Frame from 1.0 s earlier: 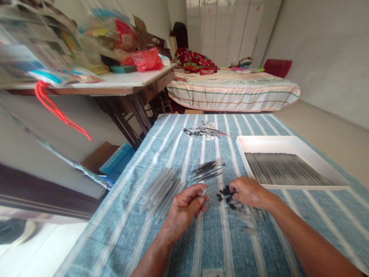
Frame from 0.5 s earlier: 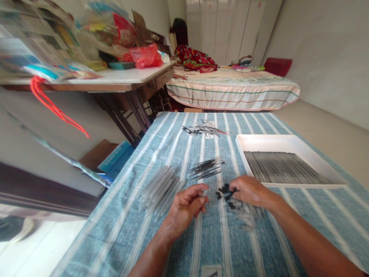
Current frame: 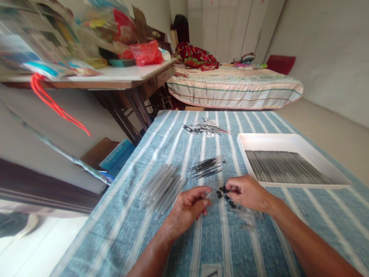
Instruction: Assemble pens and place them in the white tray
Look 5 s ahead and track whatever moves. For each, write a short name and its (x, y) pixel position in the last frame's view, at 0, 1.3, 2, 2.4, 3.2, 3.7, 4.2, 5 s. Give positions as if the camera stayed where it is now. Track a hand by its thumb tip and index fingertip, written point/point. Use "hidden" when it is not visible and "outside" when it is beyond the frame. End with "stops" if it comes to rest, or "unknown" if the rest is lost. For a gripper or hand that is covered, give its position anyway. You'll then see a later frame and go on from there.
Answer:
translucent grey pen barrel: (206, 196) (208, 199) (210, 202) stops
small black pen end plug: (225, 189) (215, 193) (216, 197) (216, 199) hidden hidden hidden hidden
left hand: (209, 202)/(212, 192) (213, 205)/(215, 195) (215, 208)/(218, 203) (214, 209)/(218, 205) (214, 211)/(217, 209) stops
right hand: (229, 194)/(229, 196) (216, 196)/(215, 195) (217, 200)/(217, 202) (218, 201)/(217, 203) (217, 201)/(223, 211) (215, 201)/(219, 206) (214, 200)/(221, 207) (215, 198)/(227, 209)

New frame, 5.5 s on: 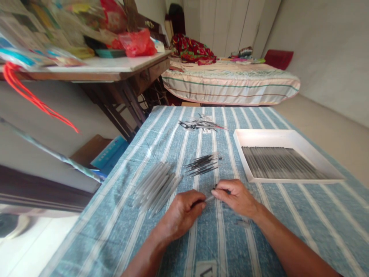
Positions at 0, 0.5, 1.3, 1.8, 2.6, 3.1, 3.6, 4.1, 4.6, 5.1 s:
translucent grey pen barrel: (207, 199) (198, 191) (190, 197) (188, 201) (191, 192) (194, 193) (193, 192) (187, 188) (204, 180) (262, 151)
small black pen end plug: hidden (205, 180) (195, 178) (189, 176) (176, 171) (178, 173) (175, 174) (170, 173) (191, 165) (256, 137)
translucent pen cap: hidden hidden hidden (237, 206) (215, 215) (208, 211) (206, 206) (201, 200) (212, 190) hidden
left hand: (205, 204)/(209, 207) (200, 195)/(198, 200) (196, 186)/(193, 192) (194, 184)/(189, 186) (195, 187)/(192, 187) (199, 190)/(194, 190) (198, 188)/(194, 190) (197, 186)/(194, 189) unknown
right hand: (213, 192)/(226, 201) (226, 180)/(229, 188) (232, 197)/(234, 200) (240, 214)/(242, 213) (219, 221)/(225, 221) (210, 218)/(218, 220) (208, 211)/(214, 214) (203, 205)/(204, 212) (215, 192)/(212, 194) (268, 159)/(266, 164)

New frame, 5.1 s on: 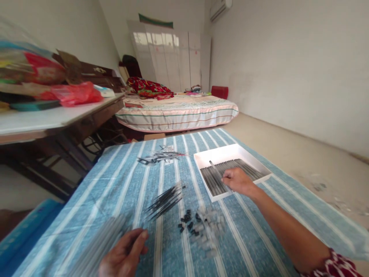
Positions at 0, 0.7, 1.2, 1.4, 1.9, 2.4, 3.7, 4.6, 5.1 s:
translucent grey pen barrel: (218, 172) (210, 181) (211, 185) (211, 187) hidden hidden hidden hidden hidden
translucent grey pen barrel: hidden hidden hidden hidden hidden (132, 240) (152, 241) (155, 244) (158, 243)
black ink refill: hidden hidden hidden hidden hidden hidden (177, 216) (176, 220) (173, 227)
right hand: (223, 179)/(224, 184) (211, 184)/(212, 188) (210, 183)/(214, 190) (211, 183)/(215, 190) (195, 207)/(203, 214) (191, 214)/(199, 223) (189, 213)/(185, 213) (187, 210)/(186, 213) (184, 215)/(184, 218)

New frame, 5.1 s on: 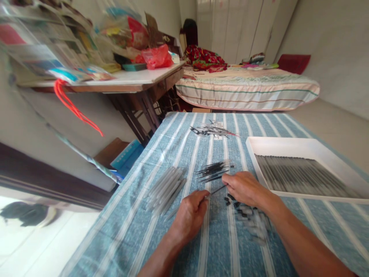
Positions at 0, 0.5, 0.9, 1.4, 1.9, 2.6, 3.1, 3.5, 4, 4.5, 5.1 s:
translucent grey pen barrel: (206, 196) (205, 188) (203, 190) (207, 193) (208, 195) (210, 193) (215, 190) (218, 194) (220, 197) (225, 203) (225, 203)
black ink refill: (218, 190) (211, 175) hidden hidden hidden hidden hidden hidden hidden hidden hidden
left hand: (207, 201)/(215, 195) (206, 195)/(206, 186) (206, 195)/(205, 186) (209, 198)/(210, 191) (211, 199)/(213, 193) (211, 199)/(213, 194) unknown
right hand: (230, 185)/(229, 187) (227, 185)/(225, 187) (230, 196)/(232, 198) (217, 184)/(217, 182) (213, 188)/(213, 186) (213, 192)/(212, 190) (218, 190)/(218, 191) (219, 197)/(225, 198) (218, 197)/(225, 199) (219, 199)/(231, 204) (219, 199)/(232, 207)

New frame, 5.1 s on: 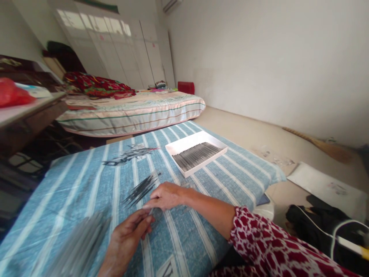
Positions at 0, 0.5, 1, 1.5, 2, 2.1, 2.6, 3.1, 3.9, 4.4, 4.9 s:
translucent grey pen barrel: (150, 212) (148, 212) (150, 211) (146, 209) (147, 211) (147, 212) (133, 218) (131, 232) (134, 228) stops
small black pen end plug: hidden hidden hidden hidden hidden hidden (137, 204) (127, 208) (121, 211) stops
left hand: (155, 216)/(154, 213) (155, 216)/(154, 212) (155, 216)/(153, 212) (147, 215)/(145, 211) (151, 216)/(150, 219) (150, 216)/(149, 221) (137, 219)/(137, 222) (133, 219)/(131, 223) (136, 218)/(134, 224) stops
right hand: (143, 213)/(159, 211) (144, 215)/(155, 211) (144, 212)/(159, 209) (141, 210)/(152, 207) (145, 206)/(156, 205) (146, 203)/(155, 206) (160, 198)/(162, 198) (171, 203)/(172, 203) (180, 205)/(176, 209) (182, 205)/(180, 208) (183, 204)/(179, 209)

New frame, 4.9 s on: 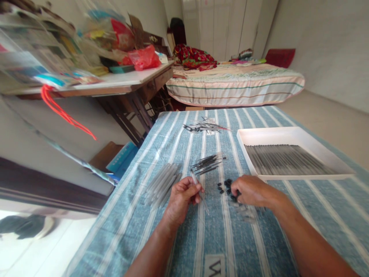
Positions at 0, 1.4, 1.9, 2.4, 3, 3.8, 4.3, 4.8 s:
translucent grey pen barrel: (199, 192) (193, 184) (194, 185) (194, 184) (194, 185) (208, 171) (254, 155) (255, 158)
small black pen end plug: (191, 171) (173, 172) (174, 173) (175, 174) (176, 176) (193, 161) (250, 144) hidden
translucent pen cap: hidden (216, 198) (210, 196) (208, 191) (207, 192) (217, 177) hidden hidden
left hand: (202, 184)/(199, 188) (189, 179)/(188, 179) (191, 179)/(189, 180) (191, 178)/(192, 178) (194, 180)/(195, 182) (201, 178)/(200, 175) (205, 181)/(205, 181) (206, 183)/(206, 183)
right hand: (244, 199)/(237, 200) (219, 201)/(220, 199) (213, 200)/(216, 200) (211, 195)/(214, 198) (210, 195)/(214, 200) (221, 176)/(222, 183) (257, 158)/(257, 164) (256, 158)/(257, 165)

